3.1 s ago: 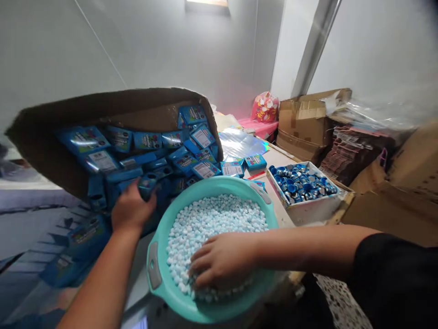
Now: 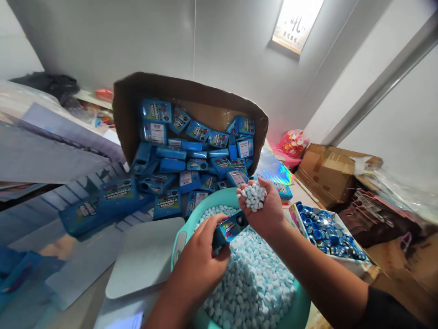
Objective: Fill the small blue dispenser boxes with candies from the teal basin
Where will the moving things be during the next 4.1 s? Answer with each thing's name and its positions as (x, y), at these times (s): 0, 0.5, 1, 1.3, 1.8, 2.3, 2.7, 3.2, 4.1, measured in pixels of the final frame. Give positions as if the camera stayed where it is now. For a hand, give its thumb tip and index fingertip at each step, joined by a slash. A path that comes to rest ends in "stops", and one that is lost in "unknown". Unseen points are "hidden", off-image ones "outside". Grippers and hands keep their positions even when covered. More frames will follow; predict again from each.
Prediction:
small blue dispenser box: (229, 229) (229, 231) (231, 234) (233, 238) (232, 231) (236, 233) (233, 238) stops
handful of pale blue candies: (253, 196) (258, 201) (257, 205) stops
left hand: (223, 244)/(229, 218) (229, 239)/(230, 218) (230, 240)/(233, 219) (228, 245)/(238, 222) (233, 243)/(233, 215) (235, 244)/(238, 217) (239, 244)/(238, 217) (237, 244)/(237, 219) (237, 242)/(235, 220)
right hand: (256, 181)/(254, 183) (265, 184)/(261, 190) (264, 184)/(260, 194) (264, 184)/(260, 194) (264, 183)/(259, 198) (267, 184)/(260, 198) (263, 186)/(257, 199) stops

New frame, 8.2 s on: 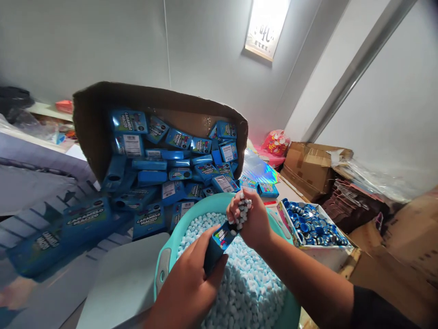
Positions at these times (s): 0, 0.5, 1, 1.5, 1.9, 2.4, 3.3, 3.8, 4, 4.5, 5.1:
small blue dispenser box: (219, 246) (219, 246) (219, 246) (218, 246) (218, 247) (217, 247) (220, 245) (220, 237) (211, 238) (205, 236) (202, 232)
handful of pale blue candies: (242, 209) (242, 211) (242, 211) (241, 212) (239, 214) (238, 216) (232, 224) hidden hidden hidden hidden
left hand: (222, 252)/(219, 229) (224, 251)/(219, 229) (225, 252)/(221, 229) (225, 251)/(221, 229) (224, 251)/(220, 228) (223, 250)/(219, 227) (222, 253)/(220, 228) (223, 254)/(216, 227) (215, 247)/(208, 222) (211, 242)/(201, 223) (212, 240)/(197, 220)
right hand: (243, 189)/(238, 204) (242, 190)/(236, 204) (242, 191)/(236, 204) (243, 191)/(236, 204) (241, 193)/(233, 206) (239, 194)/(230, 209) (228, 196)/(223, 219) (210, 215)/(213, 226) (208, 220)/(208, 224) (212, 212)/(221, 222) (223, 208)/(218, 209)

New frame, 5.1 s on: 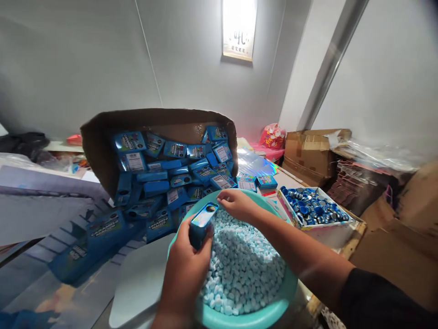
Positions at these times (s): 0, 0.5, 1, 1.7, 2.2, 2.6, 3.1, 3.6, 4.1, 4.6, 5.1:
small blue dispenser box: (203, 224) (196, 224) (201, 225) (219, 231) (218, 231) (217, 230) (216, 228) (215, 230) (211, 228) (210, 229) (203, 225)
handful of pale blue candies: hidden hidden hidden (229, 201) (226, 205) (224, 209) (223, 211) (223, 212) hidden hidden hidden
left hand: (212, 229)/(198, 215) (206, 227)/(190, 217) (206, 229)/(197, 216) (220, 241)/(219, 219) (220, 239)/(218, 219) (219, 238)/(216, 219) (220, 236)/(216, 218) (218, 235)/(215, 220) (216, 232)/(208, 217) (214, 232)/(206, 217) (209, 227)/(198, 215)
right hand: (221, 202)/(217, 204) (214, 258)/(221, 232) (221, 219)/(232, 220) (222, 185)/(226, 193) (221, 190)/(222, 197) (221, 196)/(218, 198) (220, 195)/(218, 206) (219, 198)/(210, 212) (214, 197)/(202, 206) (213, 210)/(213, 207) (215, 244)/(226, 229)

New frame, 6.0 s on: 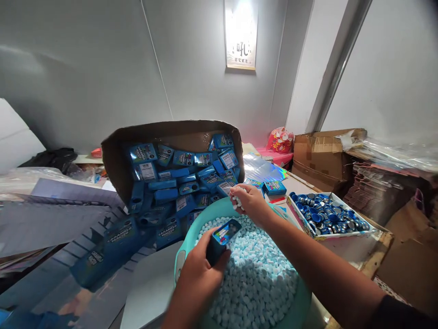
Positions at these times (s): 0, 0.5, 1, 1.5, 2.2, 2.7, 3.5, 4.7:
small blue dispenser box: (222, 240) (223, 241) (222, 241) (219, 244) (222, 246) (219, 244) (220, 245) (175, 244)
handful of pale blue candies: (236, 201) (230, 211) (231, 219) (228, 224) (231, 228) (229, 224) hidden hidden
left hand: (228, 245)/(222, 228) (229, 247)/(221, 227) (228, 248)/(222, 228) (229, 247)/(221, 229) (227, 243)/(221, 226) (226, 243)/(221, 227) (226, 248)/(220, 233) (185, 248)/(156, 228)
right hand: (228, 190)/(231, 199) (224, 196)/(224, 205) (223, 203)/(222, 211) (221, 205)/(221, 217) (224, 204)/(223, 217) (221, 208)/(218, 217) (219, 222)/(199, 236) unknown

